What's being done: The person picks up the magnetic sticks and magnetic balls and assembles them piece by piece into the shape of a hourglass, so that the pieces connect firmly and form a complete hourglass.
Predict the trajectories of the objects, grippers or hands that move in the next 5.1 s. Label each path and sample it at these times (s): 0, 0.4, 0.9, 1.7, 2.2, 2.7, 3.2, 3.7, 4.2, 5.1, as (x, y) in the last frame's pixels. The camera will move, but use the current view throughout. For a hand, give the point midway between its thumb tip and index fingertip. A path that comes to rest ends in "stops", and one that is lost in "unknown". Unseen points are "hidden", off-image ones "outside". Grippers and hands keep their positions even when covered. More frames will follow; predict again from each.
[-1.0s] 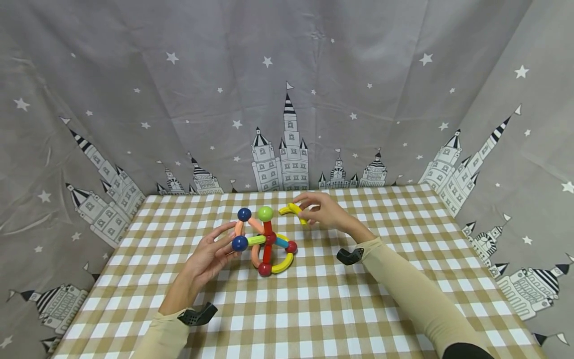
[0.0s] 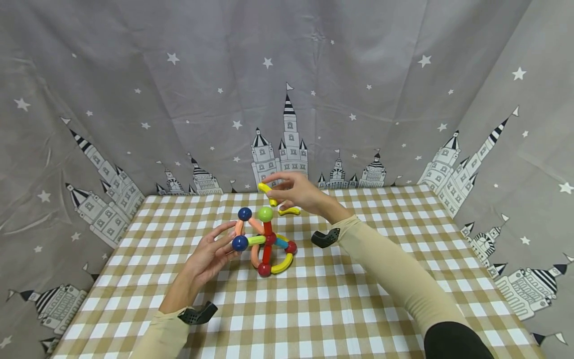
curved yellow magnetic stick: (268, 191) (266, 194) (268, 201) stops
right hand: (255, 188) (252, 191) (255, 198) (257, 200) (258, 201) (258, 201) (264, 198) (274, 199) (276, 202) (283, 211)

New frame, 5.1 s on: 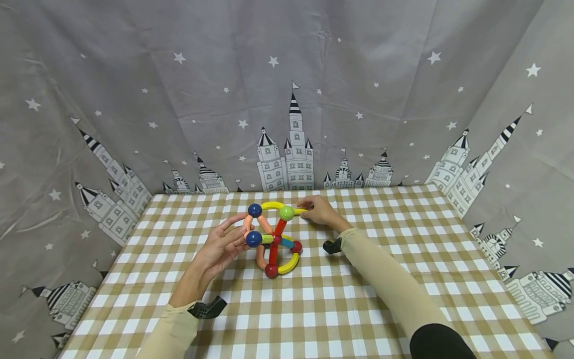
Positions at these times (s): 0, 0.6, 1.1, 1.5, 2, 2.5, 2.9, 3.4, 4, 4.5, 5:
curved yellow magnetic stick: (299, 210) (309, 213) (318, 212) (320, 212) (321, 218) (313, 223) (306, 221) (297, 224) (294, 234) (289, 235) (289, 236)
right hand: (289, 211) (296, 214) (304, 211) (305, 211) (305, 217) (298, 220) (292, 219) (286, 223) (281, 230) stops

